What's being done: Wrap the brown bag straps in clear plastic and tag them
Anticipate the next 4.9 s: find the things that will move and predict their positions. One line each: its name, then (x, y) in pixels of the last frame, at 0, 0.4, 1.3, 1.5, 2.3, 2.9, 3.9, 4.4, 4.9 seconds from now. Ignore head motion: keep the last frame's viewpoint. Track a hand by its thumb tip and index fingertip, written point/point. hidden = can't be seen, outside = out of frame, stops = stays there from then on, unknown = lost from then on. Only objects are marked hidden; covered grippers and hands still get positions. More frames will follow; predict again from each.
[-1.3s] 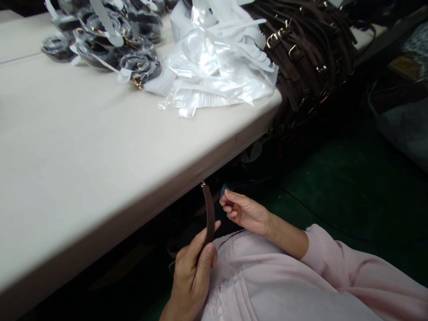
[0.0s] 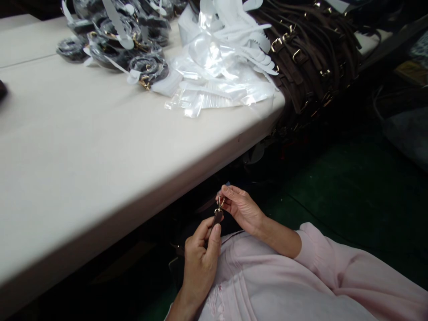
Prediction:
long clear plastic sleeve: (226, 187) (221, 192) (227, 199) (230, 202) (232, 191) (230, 184) (223, 199) (221, 202) (216, 197)
left hand: (219, 227)/(219, 217) (216, 223)/(216, 213) (216, 223)/(214, 205) (216, 223)/(224, 209) (221, 223)/(221, 221) (218, 221)/(220, 220) (210, 223)/(207, 213) (216, 223)/(216, 214) (215, 220)/(214, 213)
right hand: (223, 186)/(222, 193) (221, 191)/(219, 198) (222, 214)/(221, 233) (224, 224)/(225, 247) (227, 197)/(222, 198) (221, 204)/(219, 207) (218, 210)/(219, 228) (216, 216)/(220, 231) (224, 217)/(220, 210)

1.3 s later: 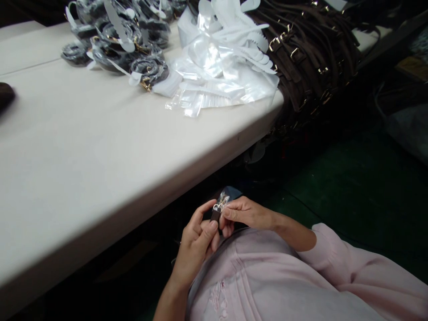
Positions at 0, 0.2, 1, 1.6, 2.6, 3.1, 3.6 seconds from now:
long clear plastic sleeve: (227, 196) (231, 200) (232, 188) (230, 182) (223, 197) (222, 200) (216, 195)
left hand: (217, 219)/(215, 203) (217, 220)/(225, 207) (222, 221)/(222, 219) (219, 219)/(221, 218) (211, 220)/(208, 211) (217, 220)/(217, 211) (216, 217)/(215, 211)
right hand: (222, 211)/(222, 230) (224, 220)/(226, 243) (227, 194)/(223, 196) (221, 201)/(220, 204) (219, 207)/(220, 225) (217, 213)/(221, 228) (224, 214)/(220, 207)

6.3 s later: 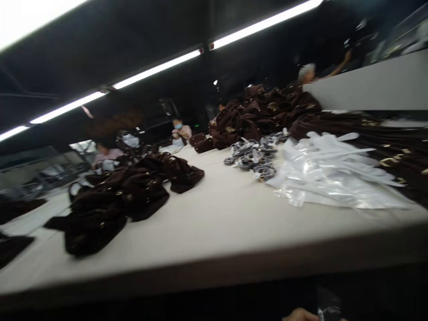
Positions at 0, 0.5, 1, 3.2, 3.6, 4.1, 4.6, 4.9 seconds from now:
long clear plastic sleeve: hidden hidden (331, 305) (328, 314) (332, 306) (338, 314) (347, 320) (336, 310)

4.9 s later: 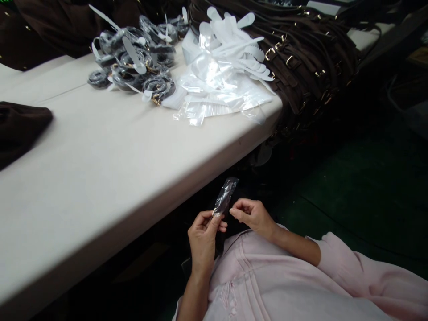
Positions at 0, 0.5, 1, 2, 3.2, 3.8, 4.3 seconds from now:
brown strap with gold hardware: (218, 211) (225, 213) (224, 213) (221, 209) (228, 213) (233, 215) (240, 202)
long clear plastic sleeve: (226, 194) (233, 189) (231, 193) (223, 196) (232, 197) (238, 193) (243, 198)
left hand: (221, 213)/(220, 214) (223, 216)/(226, 218) (225, 219)/(228, 220) (225, 215)/(228, 220) (224, 218)/(225, 213) (241, 218)/(242, 216) (235, 208)/(235, 214)
right hand: (230, 211)/(231, 212) (230, 194)/(224, 199) (226, 205)/(223, 208) (230, 206)/(227, 205) (238, 208)/(238, 211) (244, 202)/(244, 204) (240, 221)/(241, 225)

